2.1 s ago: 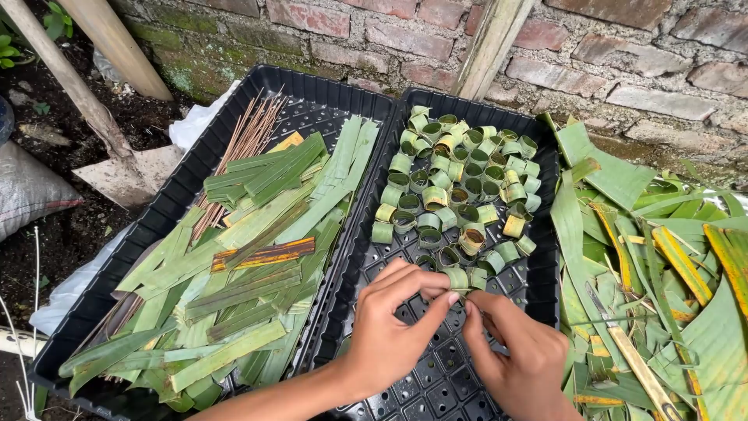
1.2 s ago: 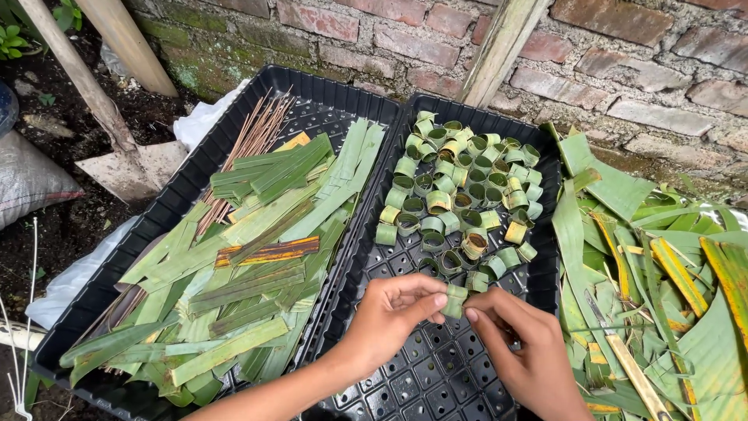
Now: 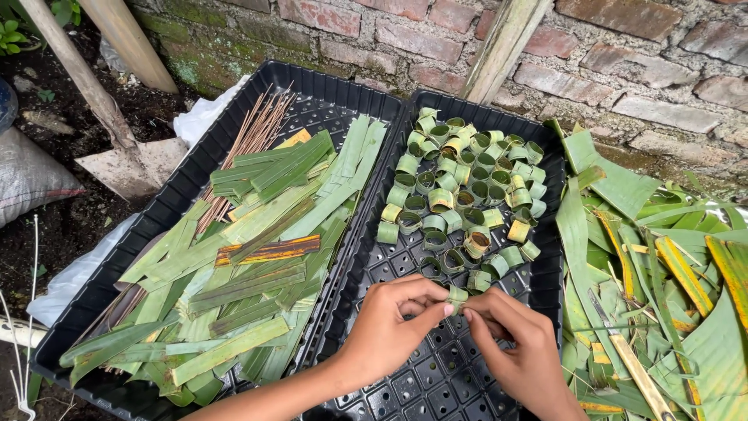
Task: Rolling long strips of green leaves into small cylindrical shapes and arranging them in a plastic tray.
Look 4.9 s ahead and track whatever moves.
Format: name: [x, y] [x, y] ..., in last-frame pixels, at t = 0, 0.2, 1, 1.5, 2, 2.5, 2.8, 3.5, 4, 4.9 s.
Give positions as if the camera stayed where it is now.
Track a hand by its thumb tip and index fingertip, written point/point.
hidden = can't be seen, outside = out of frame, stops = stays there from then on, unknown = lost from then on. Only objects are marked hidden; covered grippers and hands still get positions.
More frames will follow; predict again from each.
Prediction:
small rolled green leaf ring: [456, 298] [460, 304] [465, 311] [461, 304] [453, 301] [446, 297] [443, 290] [418, 288] stops
left hand: [453, 307]/[456, 306] [461, 325]/[456, 331] [455, 315]/[464, 316] [453, 307]/[462, 308] [450, 311]/[448, 316] [444, 304]/[443, 307] [441, 295]/[446, 296] [385, 309]/[404, 283] [278, 318]/[283, 288] [241, 269]/[235, 260]
right hand: [468, 312]/[460, 319] [473, 319]/[481, 335] [469, 322]/[465, 310] [472, 309]/[470, 307] [474, 318]/[474, 321] [460, 344]/[462, 349] [484, 323]/[490, 302] [469, 341]/[478, 344] [432, 340]/[438, 334] [314, 263]/[307, 253]

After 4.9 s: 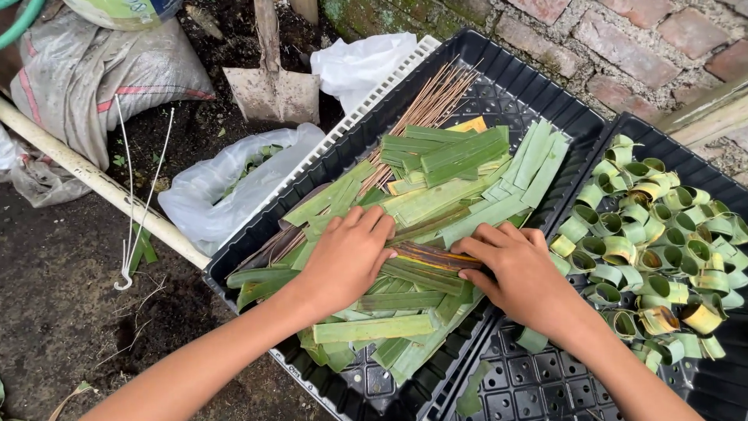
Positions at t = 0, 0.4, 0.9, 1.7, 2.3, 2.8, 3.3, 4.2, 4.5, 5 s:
olive-green leaf strip: [430, 226] [435, 222] [528, 343] outside outside [677, 410] [670, 411] [708, 420] [692, 417] [644, 358]
left hand: [388, 251]/[385, 240] [392, 253]/[396, 249] [542, 334]/[540, 311] outside outside [676, 399]/[684, 399] [666, 394]/[675, 396] outside outside [652, 373]/[655, 370]
right hand: [464, 272]/[457, 259] [469, 244]/[478, 227] [609, 323]/[619, 313] outside outside outside outside outside outside outside

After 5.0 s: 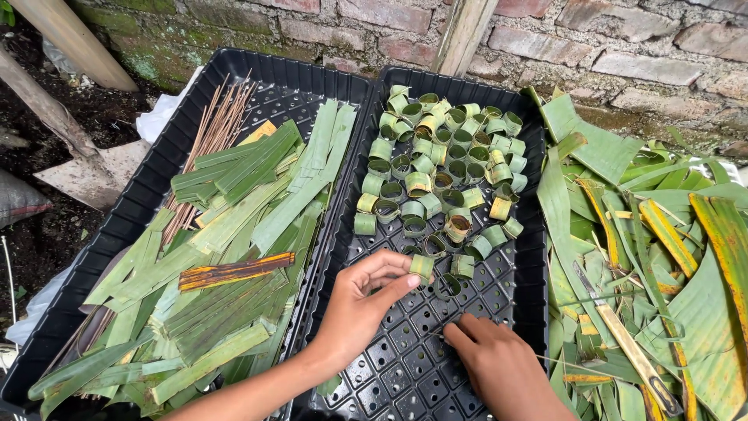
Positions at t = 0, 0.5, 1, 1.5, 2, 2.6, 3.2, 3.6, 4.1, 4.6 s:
olive-green leaf strip: [422, 268] [439, 281] [441, 284] [436, 284] [439, 286] [440, 287] [438, 302] [436, 314] [436, 306] [440, 295]
left hand: [419, 279]/[423, 274] [434, 295]/[436, 282] [433, 300]/[437, 290] [431, 297]/[434, 283] [432, 300]/[434, 294] [432, 303]/[437, 299] [431, 301]/[439, 302] [431, 310]/[438, 310] [434, 314]/[439, 303] [443, 319]/[441, 317]
right hand: [466, 355]/[454, 341] [444, 310]/[442, 289] [448, 300]/[455, 303] [462, 310]/[452, 302] [458, 308]/[453, 317] [454, 311]/[452, 319] [464, 316]/[456, 323] [454, 325]/[450, 337] [449, 316]/[449, 327] [452, 311]/[465, 336]

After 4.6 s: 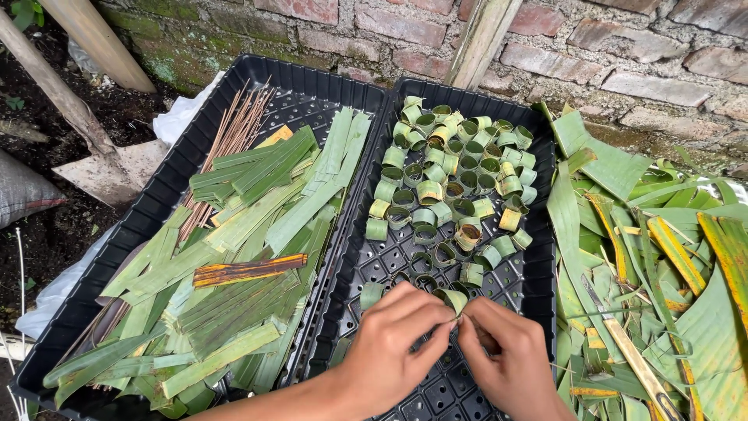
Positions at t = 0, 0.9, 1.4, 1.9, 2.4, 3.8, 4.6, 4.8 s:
olive-green leaf strip: [452, 301] [435, 312] [413, 317] [407, 317] [410, 328] [394, 246] stops
green leaf strip: [236, 297] [236, 297] [236, 297] [236, 297] [236, 297] [209, 305] [199, 299] [233, 295]
thin brown pinning stick: hidden [542, 321] [548, 318] [446, 353] stops
left hand: [455, 324]/[453, 322] [429, 316]/[436, 319] [408, 322]/[418, 325] [399, 315]/[404, 320] [403, 329]/[411, 331] [204, 335]/[199, 314] [191, 353]/[185, 328] [246, 352]/[247, 306]
right hand: [462, 318]/[474, 342] [454, 336]/[451, 339] [460, 330]/[456, 333] [436, 359]/[438, 342] [421, 325]/[423, 325] [264, 312]/[245, 281] [270, 263]/[278, 265] [293, 261]/[298, 256]

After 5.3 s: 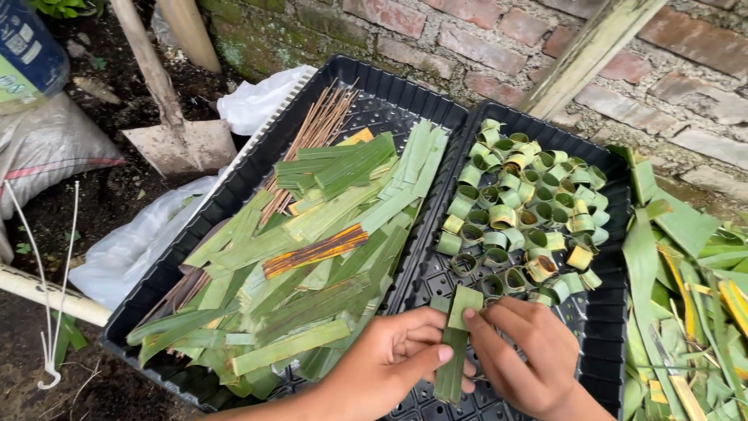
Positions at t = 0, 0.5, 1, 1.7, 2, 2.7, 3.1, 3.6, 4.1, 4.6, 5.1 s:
green leaf strip: [457, 339] [483, 330] [491, 325] [505, 315] [522, 313] [540, 314] [530, 317] [497, 287] [494, 282] [509, 297] [519, 298]
thin brown pinning stick: [488, 376] [488, 376] [488, 376] [488, 376] [488, 376] [488, 376] [488, 376] [528, 384] hidden hidden hidden
left hand: [454, 347]/[468, 342] [475, 328]/[479, 343] [475, 307]/[494, 311] [484, 307]/[506, 294] [503, 313]/[521, 295] [530, 338]/[530, 321] [520, 329]/[521, 318] [481, 291]/[484, 286] [477, 288]/[478, 282] [496, 299]/[494, 299] [511, 317]/[509, 309]
right hand: [468, 325]/[471, 319] [507, 341]/[492, 329] [502, 327]/[503, 301] [491, 350]/[503, 315] [515, 330]/[518, 324] [525, 325]/[526, 335] [526, 317]/[517, 334] [456, 377]/[464, 370] [494, 339]/[491, 341] [516, 320]/[505, 316] [514, 322]/[507, 331]

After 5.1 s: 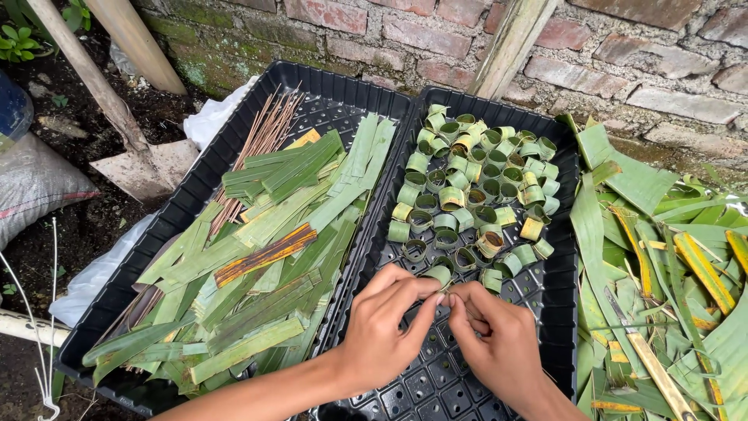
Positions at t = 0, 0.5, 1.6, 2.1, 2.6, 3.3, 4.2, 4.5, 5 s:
green leaf strip: [438, 277] [443, 281] [453, 287] [453, 290] [455, 295] [452, 298] [452, 319] [451, 308] [452, 319]
thin brown pinning stick: hidden [513, 325] hidden [533, 348] hidden hidden hidden hidden hidden
left hand: [437, 297]/[436, 289] [442, 302]/[444, 298] [443, 297]/[448, 287] [446, 301]/[451, 295] [450, 310]/[459, 302] [443, 304]/[448, 289] [444, 319]/[452, 316] [446, 321]/[452, 301] [451, 331]/[453, 314]
right hand: [452, 302]/[448, 312] [458, 306]/[458, 315] [467, 304]/[459, 311] [464, 304]/[463, 315] [470, 316]/[464, 326] [467, 317]/[457, 324] [469, 332]/[464, 344] [465, 323]/[461, 325] [462, 331]/[461, 345]

